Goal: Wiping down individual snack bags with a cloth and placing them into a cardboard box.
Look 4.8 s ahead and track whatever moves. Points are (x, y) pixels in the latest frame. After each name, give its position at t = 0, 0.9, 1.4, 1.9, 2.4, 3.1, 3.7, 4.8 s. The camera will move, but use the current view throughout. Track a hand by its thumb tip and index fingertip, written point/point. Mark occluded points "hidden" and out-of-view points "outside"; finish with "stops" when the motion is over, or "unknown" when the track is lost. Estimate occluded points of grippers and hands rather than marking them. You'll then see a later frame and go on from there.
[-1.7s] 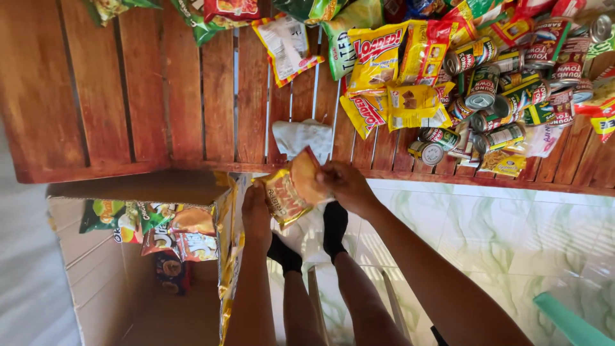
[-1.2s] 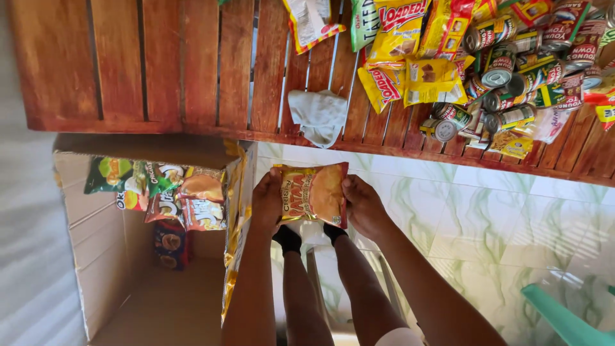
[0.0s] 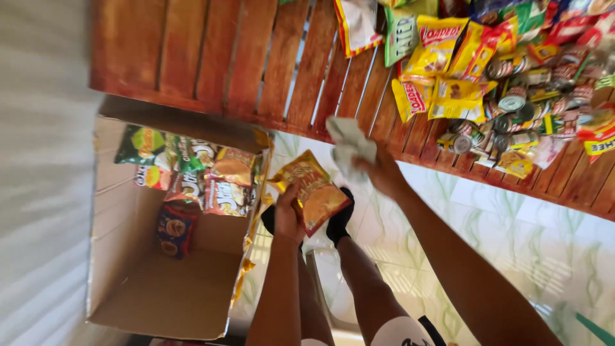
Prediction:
gold Crispy Patata snack bag: (310, 191) (477, 257) outside outside outside outside outside outside
white wiping cloth: (351, 147) (485, 323) (527, 277) outside outside outside hidden outside
left hand: (294, 182)/(302, 173) (410, 284)/(444, 237) outside outside outside outside outside outside/(610, 322)
right hand: (355, 159)/(364, 140) outside outside/(581, 302) outside outside unknown

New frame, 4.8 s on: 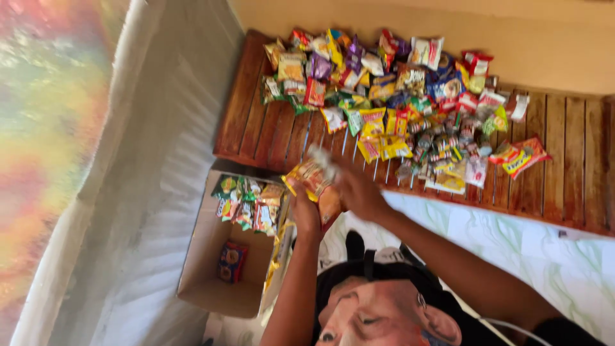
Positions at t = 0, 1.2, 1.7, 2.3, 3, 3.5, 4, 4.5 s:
gold Crispy Patata snack bag: (315, 186) (330, 193) (321, 177) (300, 191) (337, 219) (344, 228) (349, 239) (342, 230)
white wiping cloth: (324, 163) (349, 159) (350, 175) (311, 193) (343, 167) (334, 196) (321, 207) (334, 193)
left hand: (289, 179)/(309, 171) (292, 180)/(319, 172) (308, 182)/(301, 174) (294, 189)/(315, 183) (307, 196)/(337, 199) (353, 237)/(350, 219) (350, 236)/(349, 223) (343, 235)/(346, 220)
right hand: (340, 181)/(331, 160) (355, 161)/(347, 162) (335, 199)/(345, 174) (319, 232)/(315, 207) (344, 163)/(345, 166) (331, 204)/(332, 193) (319, 214)/(313, 195) (340, 194)/(336, 188)

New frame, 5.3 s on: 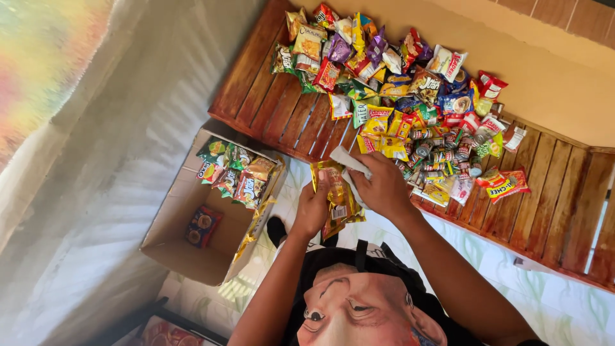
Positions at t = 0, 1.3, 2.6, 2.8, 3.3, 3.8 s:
gold Crispy Patata snack bag: (336, 198) (316, 184) (251, 182) (246, 183) (245, 174) (256, 165)
white wiping cloth: (350, 165) (324, 153) (280, 193) (281, 194) (236, 192) (227, 190)
left hand: (324, 174)/(340, 181) (296, 166)/(324, 167) (222, 163)/(253, 162) (215, 165)/(250, 163) (208, 164)/(242, 159) (239, 175)/(256, 166)
right hand: (350, 170)/(353, 159) (335, 168)/(331, 150) (267, 180)/(273, 183) (266, 191)/(268, 187) (249, 210)/(234, 192) (226, 214)/(215, 182)

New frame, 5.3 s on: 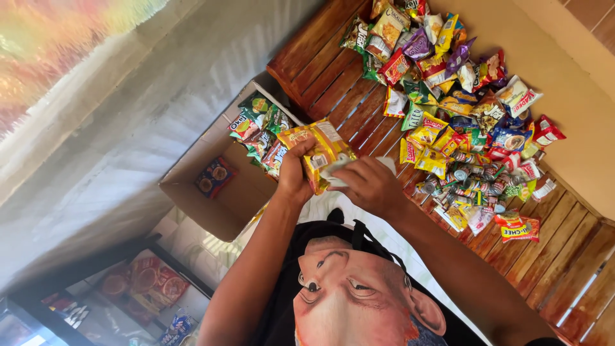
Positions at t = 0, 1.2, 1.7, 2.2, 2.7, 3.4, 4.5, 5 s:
gold Crispy Patata snack bag: (318, 154) (335, 171) (341, 142) (335, 176) (316, 145) (351, 194) (345, 156) (317, 163)
white wiping cloth: (351, 172) (372, 142) (368, 150) (350, 139) (321, 155) (361, 152) (399, 145) (399, 145)
left hand: (310, 139)/(325, 136) (326, 172)/(336, 157) (327, 143)/(311, 124) (328, 155)/(345, 160) (298, 141)/(333, 144) (356, 184)/(363, 181) (337, 141)/(342, 144) (303, 145)/(307, 150)
right hand: (337, 187)/(337, 172) (376, 123)/(366, 123) (345, 154)/(362, 131) (346, 136)/(344, 123) (314, 189)/(315, 154) (363, 140)/(355, 149) (354, 147)/(355, 152) (335, 150)/(333, 158)

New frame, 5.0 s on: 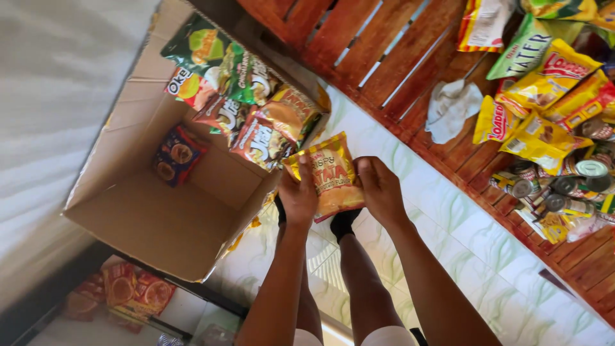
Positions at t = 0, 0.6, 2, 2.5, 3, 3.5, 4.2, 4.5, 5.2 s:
gold Crispy Patata snack bag: (328, 177) (235, 153) (250, 101) stops
blue instant noodle packet: hidden hidden hidden outside outside outside outside outside (584, 109)
left hand: (302, 158)/(309, 160) (188, 157)/(206, 145) (464, 170)/(464, 165) outside outside outside (470, 119)/(463, 115) (458, 109)/(459, 104) (382, 105)/(397, 111)
right hand: (363, 161)/(355, 167) (257, 156)/(262, 145) (484, 189)/(481, 182) outside outside outside (518, 170)/(507, 171) (497, 162)/(486, 160) (452, 153)/(472, 137)

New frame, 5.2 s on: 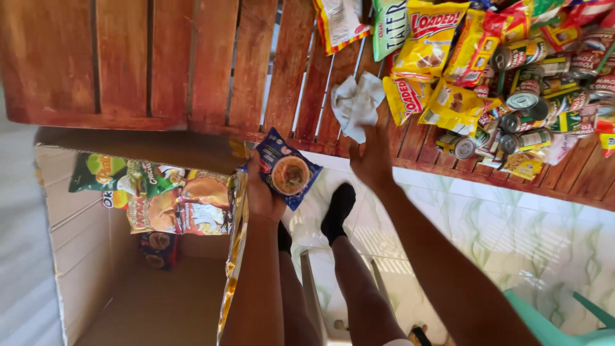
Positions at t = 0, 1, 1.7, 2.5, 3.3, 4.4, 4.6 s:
white wiping cloth: (357, 105) (301, 259) outside outside outside outside outside
blue instant noodle packet: (285, 169) (277, 277) outside hidden outside outside outside
left hand: (253, 153)/(272, 147) (258, 246)/(281, 231) outside (283, 290)/(344, 283) outside outside outside/(338, 333)
right hand: (351, 147)/(357, 127) (312, 310)/(305, 258) outside/(459, 337) outside outside outside outside

